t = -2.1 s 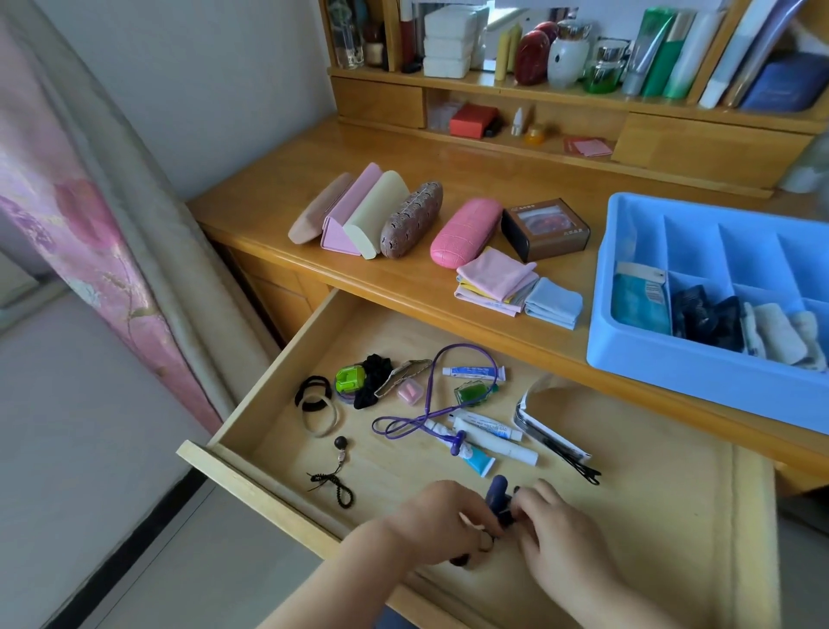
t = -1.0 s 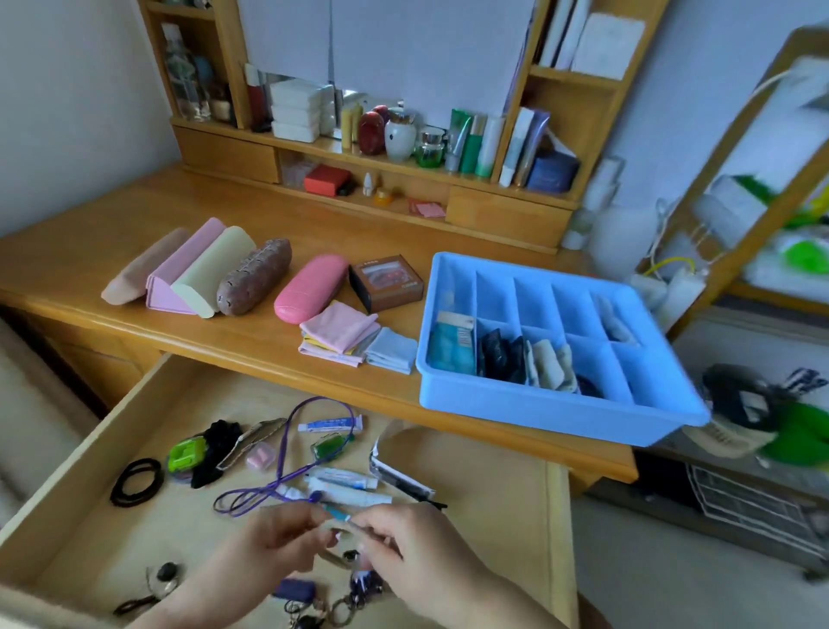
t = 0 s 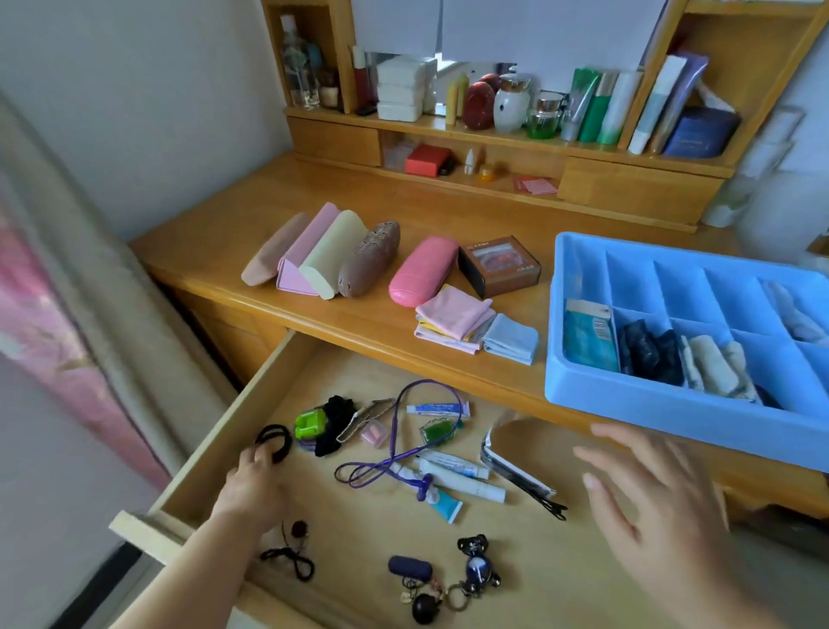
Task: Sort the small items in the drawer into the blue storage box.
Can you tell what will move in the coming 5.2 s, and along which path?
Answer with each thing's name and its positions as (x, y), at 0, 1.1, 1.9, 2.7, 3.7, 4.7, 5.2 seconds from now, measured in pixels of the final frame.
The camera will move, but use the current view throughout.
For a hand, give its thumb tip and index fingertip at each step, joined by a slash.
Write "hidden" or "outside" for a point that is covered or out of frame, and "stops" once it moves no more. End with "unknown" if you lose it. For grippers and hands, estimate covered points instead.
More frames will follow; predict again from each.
black hair tie: (273, 442) (566, 535) outside stops
black hair tie: (273, 445) (536, 526) (579, 549) outside hidden hidden hidden
black fabric scrunchie: (334, 421) (334, 421) (334, 421) (334, 421) (332, 453) (550, 529) outside
purple hair tie: (306, 444) (306, 444) (306, 444) hidden hidden (537, 557) (558, 542)
dark red hair tie: hidden hidden hidden hidden hidden (542, 562) (568, 548)
left hand: (272, 489)/(269, 451) (526, 520)/(546, 536) (559, 541)/(579, 567) (465, 532)/(481, 527) (330, 451)/(332, 446) (494, 564)/(505, 494) (532, 534)/(559, 525)
right hand: (595, 467)/(582, 451) (565, 528)/(562, 540) (740, 464)/(728, 421) outside outside/(523, 627) (571, 533)/(564, 533) outside

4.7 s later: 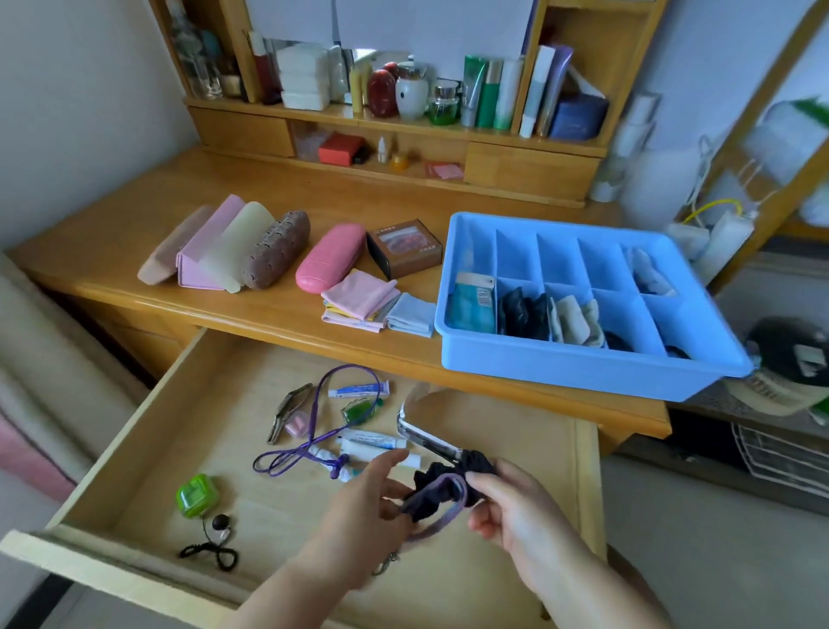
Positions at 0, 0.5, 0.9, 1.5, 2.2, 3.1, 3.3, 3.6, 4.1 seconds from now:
black fabric scrunchie: (451, 481) (720, 290) (682, 342) stops
purple hair tie: (437, 506) (456, 490) (574, 380) (692, 319) hidden (699, 339) stops
dark red hair tie: (440, 510) (462, 493) (586, 384) (758, 316) hidden (542, 427) stops
left hand: (400, 518)/(410, 455) (431, 487)/(453, 474) (551, 372)/(572, 360) (721, 339)/(705, 310) (707, 370)/(708, 336) (712, 376)/(680, 306) (723, 382)/(675, 344) (729, 380)/(679, 329) (693, 381)/(682, 333)
right hand: (465, 480)/(457, 481) (748, 302)/(772, 258) (682, 344)/(672, 346) (765, 343)/(741, 321) (798, 369)/(766, 350) (762, 356)/(744, 329) (750, 350)/(729, 321) (768, 377)/(750, 349) outside/(807, 473)

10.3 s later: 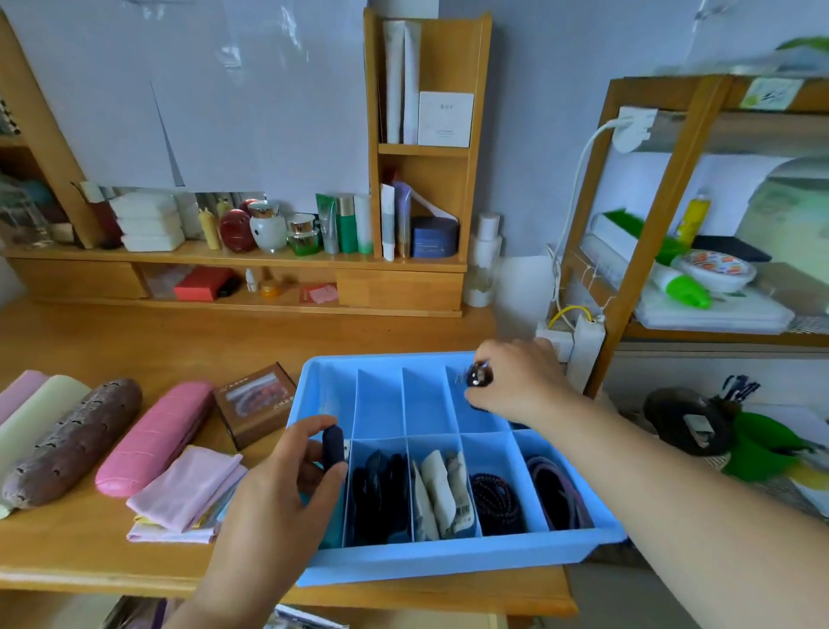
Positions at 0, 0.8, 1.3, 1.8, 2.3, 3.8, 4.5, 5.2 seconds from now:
black bear keychain: (479, 376) (472, 411) stops
navy oblong case: (333, 447) (364, 431) (437, 418) stops
left hand: (344, 474)/(344, 431) (346, 479)/(343, 451) (326, 468)/(332, 430) outside outside outside outside outside
right hand: (468, 389)/(477, 370) (356, 435)/(352, 430) (427, 376)/(423, 374) outside outside (408, 426)/(395, 423) outside outside

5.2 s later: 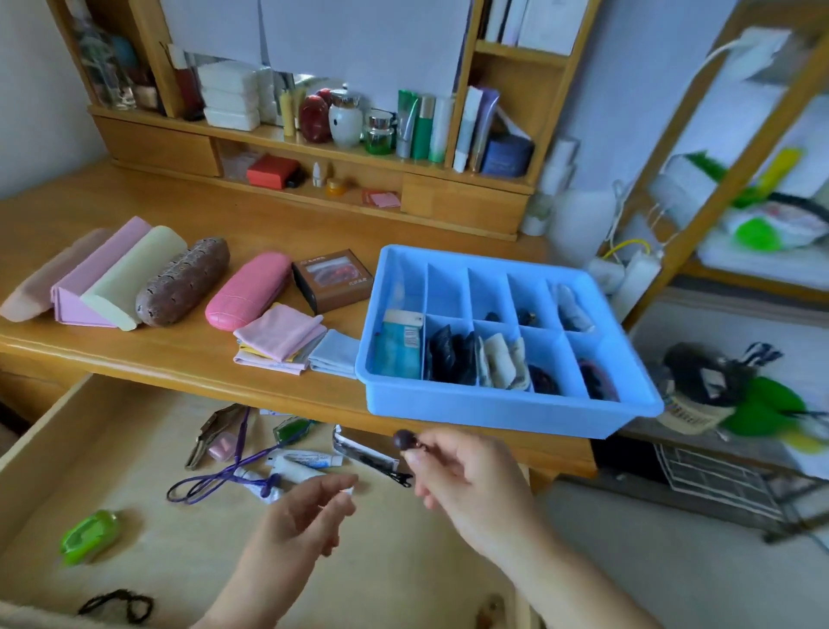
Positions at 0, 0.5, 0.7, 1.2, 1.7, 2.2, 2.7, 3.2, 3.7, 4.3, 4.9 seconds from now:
purple cord lanyard: (227, 475) (227, 475) (227, 475) (236, 472) (269, 495) (257, 491) stops
clear packet with black contents: (364, 453) (364, 453) (364, 453) (364, 453) (339, 432) (361, 448) (357, 513) (328, 493) (359, 511) (407, 522) (418, 488)
thin black hair clip: (395, 476) (395, 476) (395, 476) (395, 476) (396, 484) (398, 493) (399, 503) (451, 481) (601, 344) hidden hidden
left hand: (344, 500)/(359, 492) (305, 513)/(316, 495) (301, 523)/(318, 512) (228, 485)/(237, 450) (262, 538)/(273, 533) (329, 468)/(348, 420) (336, 519)/(351, 521) (279, 499)/(303, 496) (323, 513)/(331, 497) (367, 517)/(400, 508) (391, 473)/(408, 485)
right hand: (407, 454)/(407, 477) (519, 291)/(526, 298) (511, 301)/(509, 290) (379, 568)/(371, 544) (367, 454)/(378, 411) (378, 480)/(359, 446) (378, 545)/(384, 471) (450, 496)/(437, 515) (630, 346)/(613, 342) (416, 561)/(411, 476) (413, 492)/(414, 441)

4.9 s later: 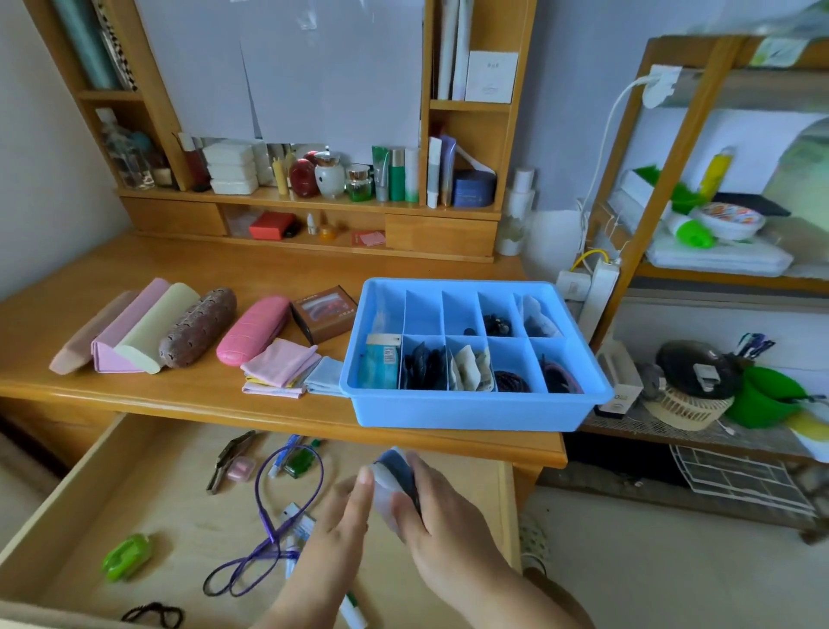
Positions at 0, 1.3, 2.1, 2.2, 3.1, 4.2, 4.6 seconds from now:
clear packet with black contents: (395, 482) (527, 308) (537, 318) (537, 318) (537, 318) (537, 318) hidden
long white tube: (351, 611) (351, 611) (351, 611) (351, 611) (351, 611) (386, 502) (445, 312)
left hand: (371, 470)/(387, 480) (430, 426)/(420, 393) (316, 554)/(330, 540) (316, 554)/(328, 540) (311, 541)/(332, 513) (309, 537)/(320, 541) (314, 543)/(314, 559)
right hand: (388, 484)/(392, 443) (542, 315)/(539, 325) (485, 577)/(466, 571) (482, 583)/(469, 571) (554, 347)/(547, 341) (382, 519)/(388, 520) (434, 310)/(434, 303)

